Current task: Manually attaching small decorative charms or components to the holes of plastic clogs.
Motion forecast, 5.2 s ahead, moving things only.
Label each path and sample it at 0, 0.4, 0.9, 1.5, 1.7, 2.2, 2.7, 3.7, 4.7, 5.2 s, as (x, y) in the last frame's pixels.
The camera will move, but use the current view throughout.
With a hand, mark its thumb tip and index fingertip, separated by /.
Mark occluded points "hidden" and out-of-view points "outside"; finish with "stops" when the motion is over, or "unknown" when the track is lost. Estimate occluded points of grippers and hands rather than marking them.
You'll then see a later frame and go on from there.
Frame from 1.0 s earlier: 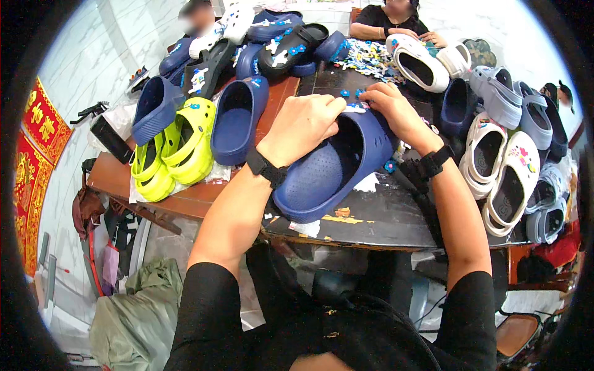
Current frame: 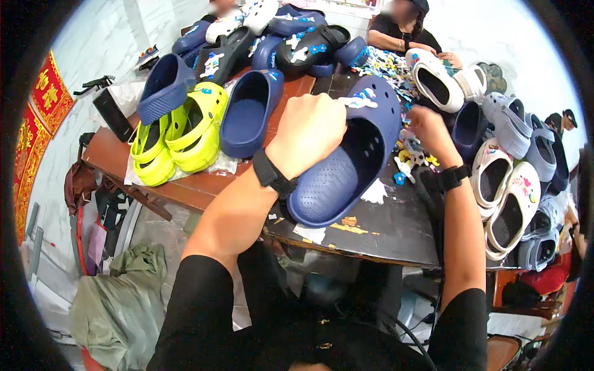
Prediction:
navy blue clog: (348, 153) (342, 171) (343, 167) (348, 184) (346, 186) (344, 188) (343, 169) (330, 160) (337, 175) (342, 178)
white and blue charm: (358, 100) (357, 116) (351, 115) (359, 120) (364, 125) (364, 123) (393, 106) hidden hidden hidden
small blue charm: hidden hidden hidden hidden hidden hidden hidden hidden (402, 144) (406, 129)
left hand: (338, 125)/(330, 117) (335, 135)/(329, 127) (329, 132)/(322, 125) (346, 138)/(335, 133) (348, 141)/(340, 134) (350, 144)/(340, 134) (336, 131)/(325, 123) (326, 133)/(322, 109) (335, 112)/(337, 103) (346, 127)/(352, 113)
right hand: (413, 123)/(413, 116) (378, 120)/(367, 108) (388, 121)/(393, 112) (371, 126)/(358, 102) (370, 126)/(355, 114) (365, 130)/(356, 116) (400, 116)/(396, 103) (418, 131)/(411, 118) (404, 149)/(404, 138) (409, 129)/(408, 126)

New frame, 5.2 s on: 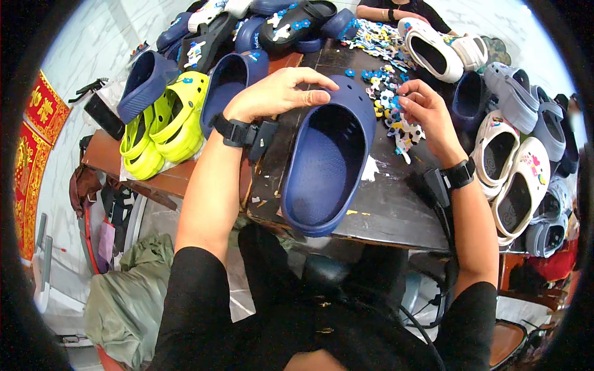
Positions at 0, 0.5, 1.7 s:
small blue charm: (397, 100) (390, 86) (351, 86)
left hand: (328, 101)/(336, 86) (333, 118)/(344, 101) (335, 119)/(343, 102)
right hand: (401, 100)/(400, 97) (399, 88)/(392, 84) (363, 91)/(357, 85)

